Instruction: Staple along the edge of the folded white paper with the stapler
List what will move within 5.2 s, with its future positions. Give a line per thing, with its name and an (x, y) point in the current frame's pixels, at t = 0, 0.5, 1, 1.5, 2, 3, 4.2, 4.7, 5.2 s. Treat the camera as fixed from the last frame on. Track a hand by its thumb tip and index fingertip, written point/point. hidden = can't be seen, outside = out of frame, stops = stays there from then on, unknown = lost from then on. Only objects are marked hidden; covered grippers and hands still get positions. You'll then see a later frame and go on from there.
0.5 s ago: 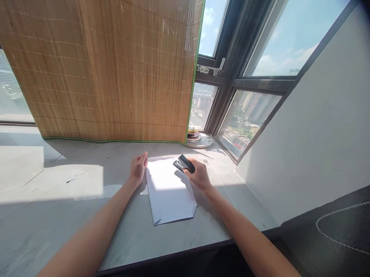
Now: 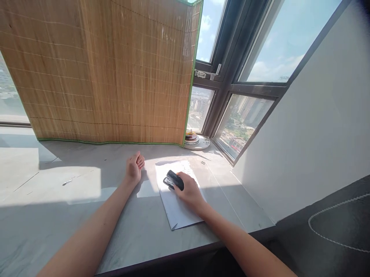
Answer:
folded white paper: (180, 195) (211, 201) (207, 204) (140, 216) (143, 220) (186, 202) (183, 193) (173, 191) (171, 193)
black and orange stapler: (174, 182) (207, 190) (139, 201) (139, 201) (139, 201) (139, 201) (172, 184) (171, 182) (172, 180)
left hand: (142, 152)/(136, 164) (143, 153)/(136, 164) (136, 150)/(129, 161) (107, 148)/(106, 163) (113, 149)/(109, 163) (142, 161)/(143, 163) (162, 170)/(164, 169) (160, 168)/(167, 167) (160, 167)/(166, 166)
right hand: (178, 186)/(176, 179) (207, 180)/(204, 180) (190, 171)/(188, 164) (139, 173)/(144, 163) (144, 175)/(151, 161) (176, 179)/(174, 178) (173, 186)/(169, 181) (172, 184)/(165, 179) (174, 174)/(168, 170)

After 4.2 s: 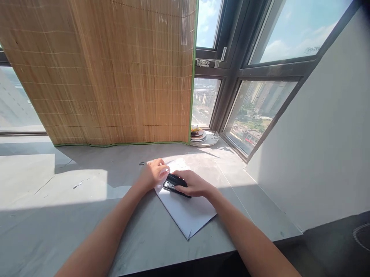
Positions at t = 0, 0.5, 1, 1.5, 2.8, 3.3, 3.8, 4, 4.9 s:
folded white paper: (185, 199) (174, 196) stops
black and orange stapler: (177, 185) (175, 184) (176, 182) (178, 182) (176, 167) (175, 166) (175, 182) (174, 182) (168, 185)
left hand: (166, 171)/(169, 169) (165, 169)/(171, 167) (165, 168)/(171, 166) (166, 168)/(170, 167) (147, 154)/(157, 153) (145, 156)/(156, 152) (137, 152)/(153, 149) (137, 150)/(155, 148) (148, 153)/(165, 155)
right hand: (177, 188)/(173, 183) (175, 186)/(168, 181) (177, 176)/(171, 171) (189, 171)/(192, 181) (181, 171)/(175, 168) (181, 169)/(174, 165) (177, 187)/(174, 182) (175, 184)/(172, 178) (158, 187)/(149, 175)

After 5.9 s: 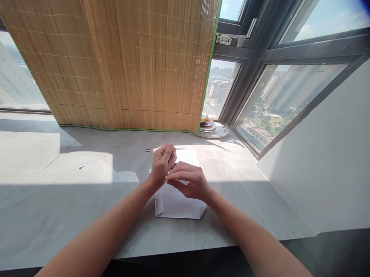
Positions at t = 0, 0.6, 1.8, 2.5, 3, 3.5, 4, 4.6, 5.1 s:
small strip of staples: (168, 174) (173, 171) hidden (191, 151) (211, 154) (223, 155) stops
left hand: (174, 144)/(171, 160) (178, 147)/(178, 161) (180, 147)/(179, 161) (175, 144)/(178, 158) (169, 141)/(173, 153) (158, 140)/(162, 153) (157, 143)/(163, 155) stops
right hand: (169, 180)/(166, 182) (178, 171)/(172, 175) (174, 176)/(171, 179) (195, 152)/(191, 155) (223, 158)/(219, 155) (197, 153)/(193, 154) (172, 173)/(169, 175) (172, 174)/(172, 178) (174, 174)/(176, 178)

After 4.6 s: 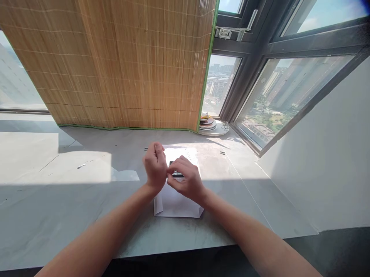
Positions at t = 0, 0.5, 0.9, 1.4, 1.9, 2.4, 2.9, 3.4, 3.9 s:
black and orange stapler: (179, 171) (179, 171) (179, 171) (179, 171) (182, 170) (182, 170) (186, 161) stops
small strip of staples: (146, 149) (146, 149) (146, 149) (146, 149) hidden hidden hidden (170, 158) (171, 160)
left hand: (157, 144)/(163, 155) (156, 143)/(163, 154) (153, 140)/(161, 154) (147, 139)/(148, 143) (150, 152)/(149, 153) (149, 151)/(152, 152) (158, 145)/(157, 153) (167, 157)/(162, 163) (168, 158)/(161, 163)
right hand: (171, 172)/(170, 177) (173, 173)/(174, 177) (190, 157)/(190, 164) (189, 151)/(199, 162) (178, 174)/(177, 168) (179, 173)/(181, 170) (184, 165)/(182, 162) stops

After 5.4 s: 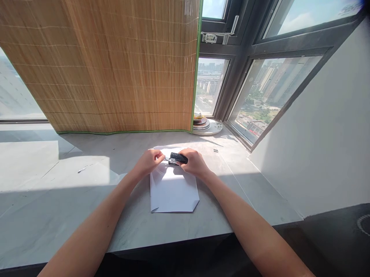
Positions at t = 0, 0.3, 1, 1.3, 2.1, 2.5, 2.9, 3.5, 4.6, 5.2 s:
folded white paper: (173, 181) (173, 181) (173, 181) (173, 181) (173, 181) (165, 184) (171, 188) (167, 178) (167, 181) (165, 181)
black and orange stapler: (178, 159) (179, 160) (183, 158) (182, 159) (181, 157) (199, 150) (192, 153) (191, 157) (186, 159) (186, 160)
left hand: (164, 157)/(159, 162) (164, 157)/(160, 162) (165, 161)/(165, 161) (163, 166)/(165, 160) (169, 155)/(170, 152) (159, 160)/(162, 156) (153, 154)/(158, 155) (148, 148)/(152, 152) (175, 175)/(185, 170) (174, 175)/(184, 170)
right hand: (181, 162)/(179, 160) (181, 162)/(179, 160) (183, 159)/(180, 154) (180, 161)/(178, 156) (181, 158)/(179, 152) (201, 152)/(196, 143) (197, 155)/(190, 149) (193, 158)/(185, 154) (183, 156)/(178, 153) (182, 158)/(176, 157)

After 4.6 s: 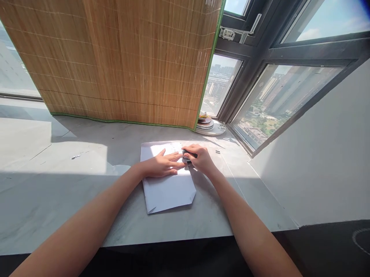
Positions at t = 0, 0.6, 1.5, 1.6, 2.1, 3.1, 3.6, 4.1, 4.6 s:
folded white paper: (168, 178) (165, 177) (165, 177) (165, 177) (165, 177) (224, 195) (178, 190) (139, 187) (135, 189)
black and orange stapler: (188, 157) (187, 158) (196, 152) (197, 153) (172, 151) (223, 181) (135, 173) stops
left hand: (175, 172)/(187, 168) (175, 172)/(186, 168) (175, 172)/(185, 164) (175, 173)/(185, 163) (137, 127)/(135, 140) (142, 130)/(138, 142) (140, 130)/(133, 141) (82, 129)/(90, 143) (88, 128)/(95, 143)
right hand: (186, 154)/(180, 150) (185, 155)/(178, 154) (196, 150)/(192, 146) (197, 153)/(194, 145) (175, 156)/(174, 150) (222, 165)/(220, 162) unknown

